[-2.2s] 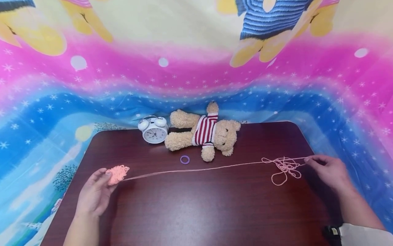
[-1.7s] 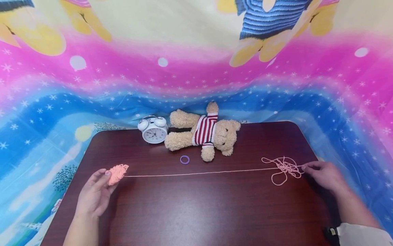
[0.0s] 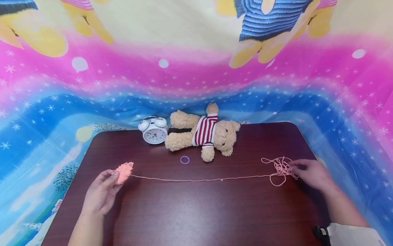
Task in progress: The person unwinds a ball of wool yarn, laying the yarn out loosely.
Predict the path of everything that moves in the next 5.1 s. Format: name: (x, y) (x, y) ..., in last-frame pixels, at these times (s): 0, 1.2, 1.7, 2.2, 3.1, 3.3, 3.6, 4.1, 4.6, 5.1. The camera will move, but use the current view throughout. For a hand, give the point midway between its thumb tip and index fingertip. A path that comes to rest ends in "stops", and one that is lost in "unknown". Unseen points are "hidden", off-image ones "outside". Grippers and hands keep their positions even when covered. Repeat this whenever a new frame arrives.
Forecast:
pink ball of wool yarn: (124, 172) (136, 170) (141, 169) (149, 167) (167, 168) (169, 168) (167, 168) (162, 167) (157, 169) (151, 169)
left hand: (113, 173) (133, 167) (140, 167) (147, 164) (165, 165) (166, 165) (165, 166) (159, 166) (154, 167) (148, 167)
right hand: (286, 166) (242, 165) (223, 168) (204, 172) (176, 173) (175, 175) (178, 175) (188, 174) (199, 172) (212, 169)

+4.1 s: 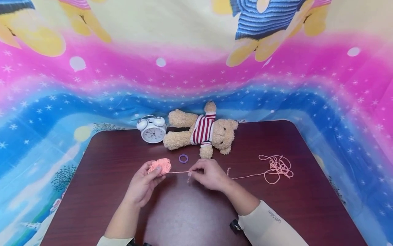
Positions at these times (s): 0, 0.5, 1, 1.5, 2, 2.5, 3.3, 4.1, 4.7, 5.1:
pink ball of wool yarn: (160, 166) (155, 167) (150, 168) (149, 168) (150, 172) (144, 174) (137, 173) (123, 175) (116, 177) (107, 179)
left hand: (158, 165) (153, 165) (147, 166) (144, 167) (144, 169) (142, 169) (133, 169) (119, 171) (110, 172) (100, 173)
right hand: (186, 172) (197, 170) (210, 167) (221, 165) (228, 158) (237, 155) (259, 154) (282, 155) (294, 155) (297, 155)

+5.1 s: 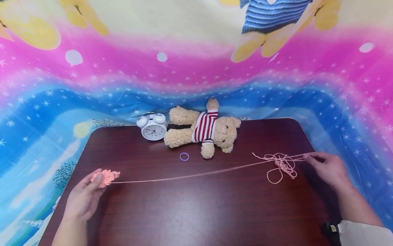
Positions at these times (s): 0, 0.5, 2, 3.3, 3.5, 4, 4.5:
pink ball of wool yarn: (106, 178) (92, 178) (121, 172) (154, 168) (161, 168) (175, 168) (183, 169)
left hand: (99, 172) (85, 173) (113, 166) (147, 163) (153, 163) (167, 163) (176, 163)
right hand: (301, 155) (306, 157) (272, 158) (221, 160) (216, 161) (203, 165) (191, 168)

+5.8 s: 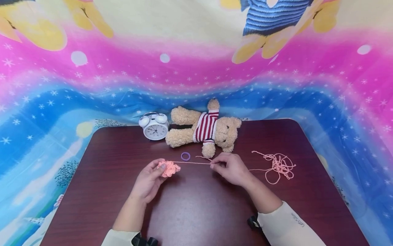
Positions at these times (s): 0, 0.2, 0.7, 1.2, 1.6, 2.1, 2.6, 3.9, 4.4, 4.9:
pink ball of wool yarn: (170, 168) (168, 168) (160, 168) (155, 168) (152, 168) (145, 170) (140, 170) (128, 173) stops
left hand: (163, 163) (161, 163) (153, 162) (148, 163) (144, 163) (137, 164) (131, 164) (118, 168) stops
right hand: (208, 165) (213, 164) (226, 164) (237, 162) (245, 163) (259, 164) (273, 161) (308, 151) (314, 151) (299, 163)

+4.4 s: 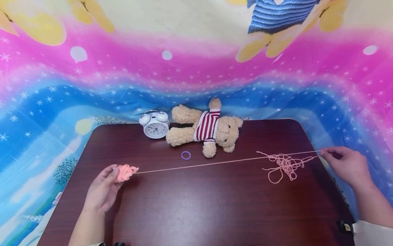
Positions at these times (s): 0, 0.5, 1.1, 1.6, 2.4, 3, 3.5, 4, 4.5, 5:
pink ball of wool yarn: (125, 173) (125, 173) (130, 173) (135, 172) (145, 170) (158, 168) (169, 168) (178, 169) (178, 169) (174, 169)
left hand: (116, 168) (115, 168) (121, 168) (125, 166) (136, 163) (149, 162) (161, 161) (169, 162) stops
right hand: (317, 152) (300, 164) (292, 161) (281, 156) (237, 159) (211, 164) (194, 168) (186, 170) stops

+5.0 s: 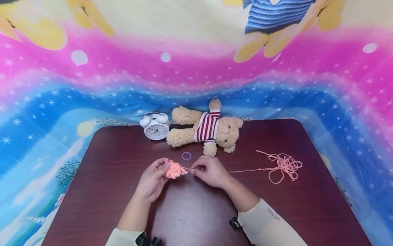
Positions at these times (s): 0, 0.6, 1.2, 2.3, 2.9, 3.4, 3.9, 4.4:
pink ball of wool yarn: (174, 170) (170, 169) (165, 168) (155, 169) (147, 170) (139, 170) (133, 171) (123, 172)
left hand: (166, 162) (161, 162) (156, 162) (145, 162) (137, 163) (128, 164) (122, 165) (112, 166)
right hand: (189, 170) (201, 168) (216, 164) (240, 156) (256, 156) (272, 157) (290, 157) (305, 157)

